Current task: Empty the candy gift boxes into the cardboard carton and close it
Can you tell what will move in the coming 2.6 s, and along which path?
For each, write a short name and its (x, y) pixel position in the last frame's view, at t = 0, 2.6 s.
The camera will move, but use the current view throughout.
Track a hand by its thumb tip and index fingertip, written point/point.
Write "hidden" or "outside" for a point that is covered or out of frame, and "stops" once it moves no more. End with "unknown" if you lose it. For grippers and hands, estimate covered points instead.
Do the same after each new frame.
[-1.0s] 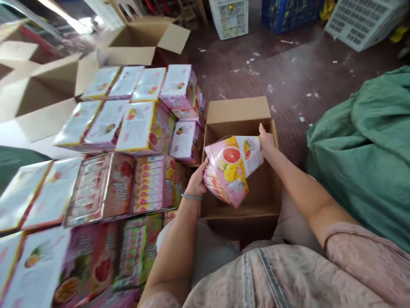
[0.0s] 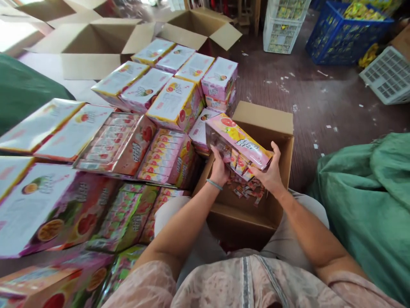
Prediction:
left hand: (208, 143)/(228, 143) outside/(31, 269)
right hand: (247, 168)/(271, 142) (223, 215)/(229, 196)

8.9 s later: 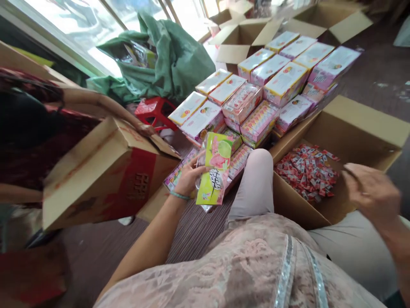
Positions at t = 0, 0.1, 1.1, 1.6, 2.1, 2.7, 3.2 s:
green and pink lime candy box: (214, 168) (219, 162) (338, 156) (318, 152) (322, 148) (334, 136) (345, 140)
left hand: (213, 169)/(210, 154) (218, 161)/(217, 144) unknown
right hand: (345, 172)/(339, 166) (326, 172)/(321, 167) (385, 123)/(364, 149) (369, 137)/(361, 149) unknown

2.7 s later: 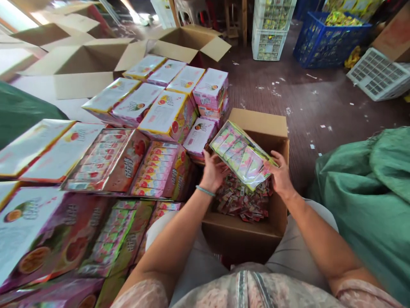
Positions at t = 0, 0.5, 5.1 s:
green and pink lime candy box: (243, 155) (251, 160) hidden
purple passion fruit candy box: (67, 294) hidden (240, 173)
left hand: (202, 149)/(220, 150) (214, 146)/(230, 146) (219, 160)/(219, 160)
right hand: (261, 162)/(269, 151) (288, 159)/(283, 132) (272, 152)/(277, 155)

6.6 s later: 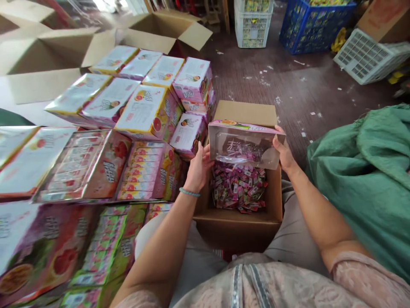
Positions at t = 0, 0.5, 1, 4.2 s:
purple passion fruit candy box: (245, 145) (241, 151) outside hidden
right hand: (267, 142)/(268, 129) (267, 153)/(283, 134) outside (235, 232)/(239, 216)

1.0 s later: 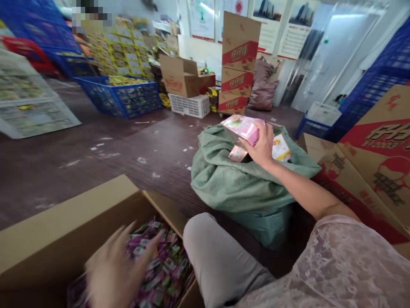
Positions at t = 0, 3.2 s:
right hand: (240, 139)/(250, 122) outside

